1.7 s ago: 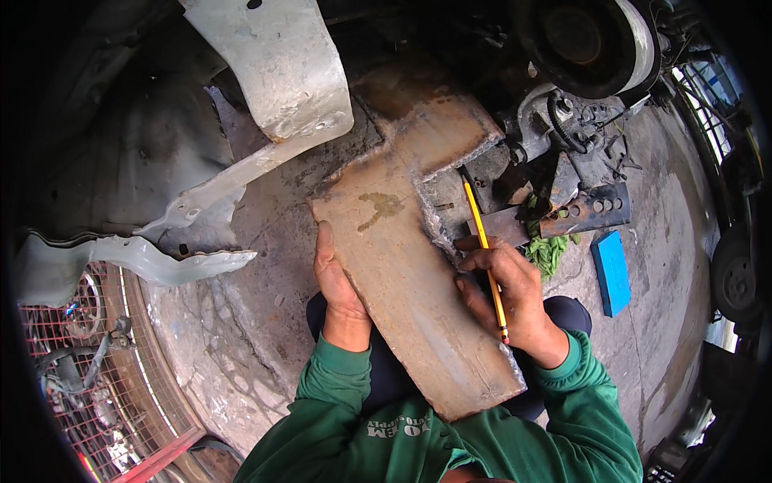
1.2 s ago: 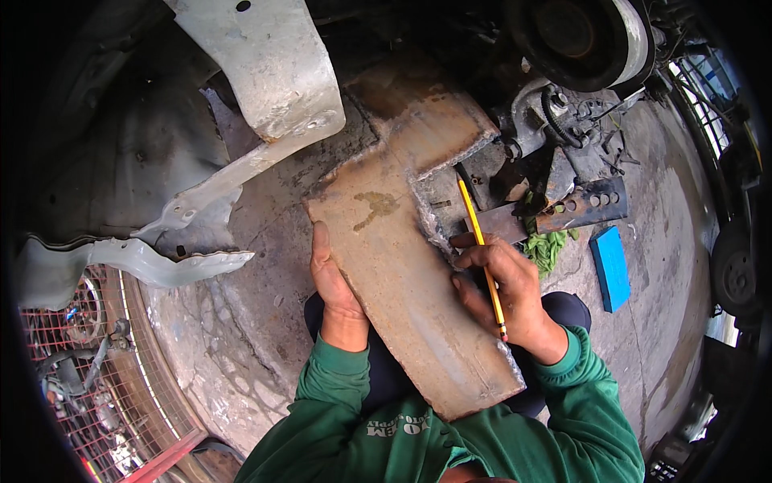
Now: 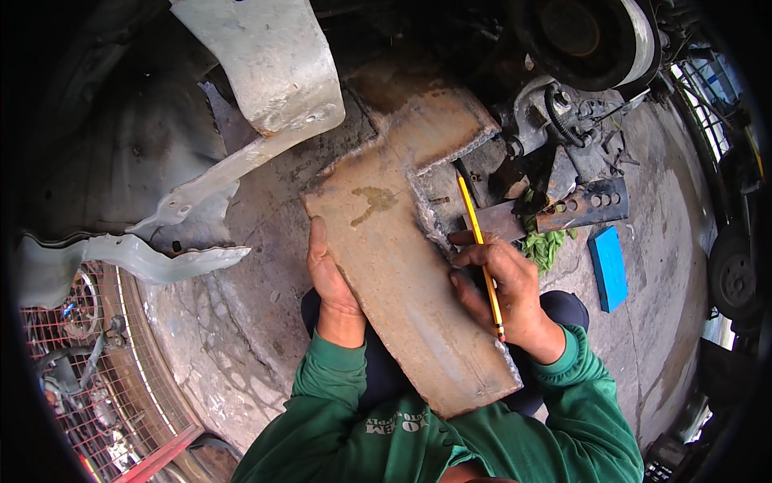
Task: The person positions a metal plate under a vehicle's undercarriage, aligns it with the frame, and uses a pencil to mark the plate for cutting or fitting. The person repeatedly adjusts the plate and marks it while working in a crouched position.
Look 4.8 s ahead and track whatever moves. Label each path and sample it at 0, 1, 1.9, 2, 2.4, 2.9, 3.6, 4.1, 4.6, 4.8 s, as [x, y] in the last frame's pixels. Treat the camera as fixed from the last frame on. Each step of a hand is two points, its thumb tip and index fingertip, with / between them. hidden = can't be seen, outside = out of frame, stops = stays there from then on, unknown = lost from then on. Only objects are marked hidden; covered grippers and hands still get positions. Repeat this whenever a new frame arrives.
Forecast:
yellow pencil: [482, 255] [484, 255] [548, 197] [562, 186] [561, 172] [562, 173] [532, 222] [478, 252] [476, 260] [477, 260]
right hand: [462, 275]/[461, 259] [461, 277]/[459, 255] [525, 179]/[526, 156] [532, 167]/[531, 148] [533, 153]/[530, 143] [536, 152]/[533, 142] [505, 210]/[501, 197] [445, 269]/[460, 238] stops

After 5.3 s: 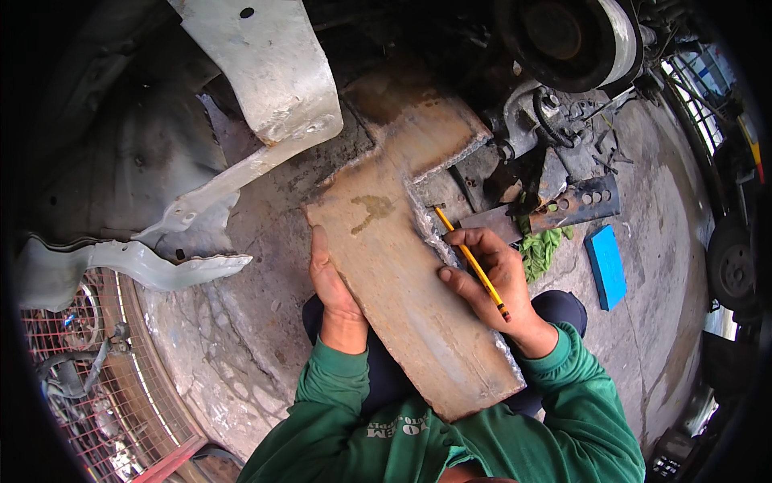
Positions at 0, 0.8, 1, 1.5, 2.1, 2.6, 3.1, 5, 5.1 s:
yellow pencil: [473, 262] [477, 261] [476, 261] [475, 262] [474, 263] [473, 261] [473, 262] [566, 211] [562, 208]
right hand: [443, 274]/[450, 242] [446, 274]/[452, 243] [446, 273]/[451, 244] [447, 274]/[450, 243] [446, 274]/[449, 243] [446, 275]/[449, 244] [447, 275]/[449, 243] [541, 197]/[544, 171] [539, 190]/[540, 168]

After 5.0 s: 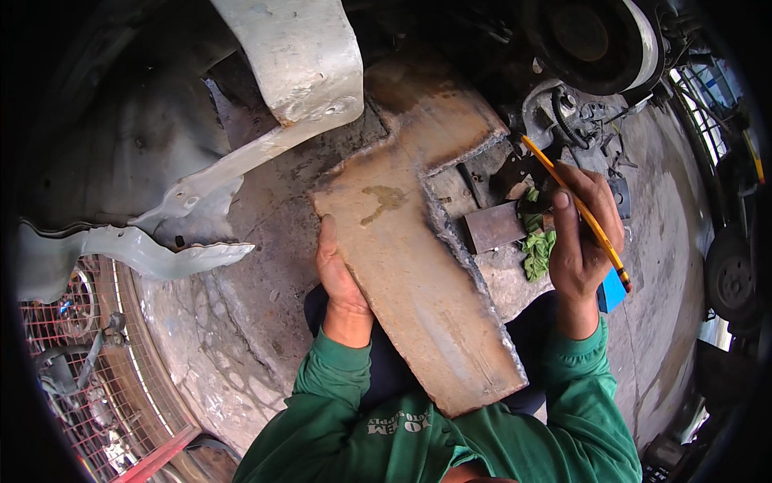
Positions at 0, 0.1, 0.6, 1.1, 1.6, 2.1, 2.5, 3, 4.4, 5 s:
yellow pencil: [581, 208] [577, 204] [574, 190] [573, 190] [573, 192] [572, 191] [572, 190] [573, 188] [549, 179] [547, 181]
right hand: [558, 192]/[562, 167] [555, 185]/[557, 163] [551, 171]/[555, 159] [552, 170]/[554, 158] [551, 173]/[554, 158] [549, 173]/[553, 158] [549, 172]/[552, 160] [549, 169]/[554, 158] [528, 161]/[532, 147] [526, 161]/[530, 147]

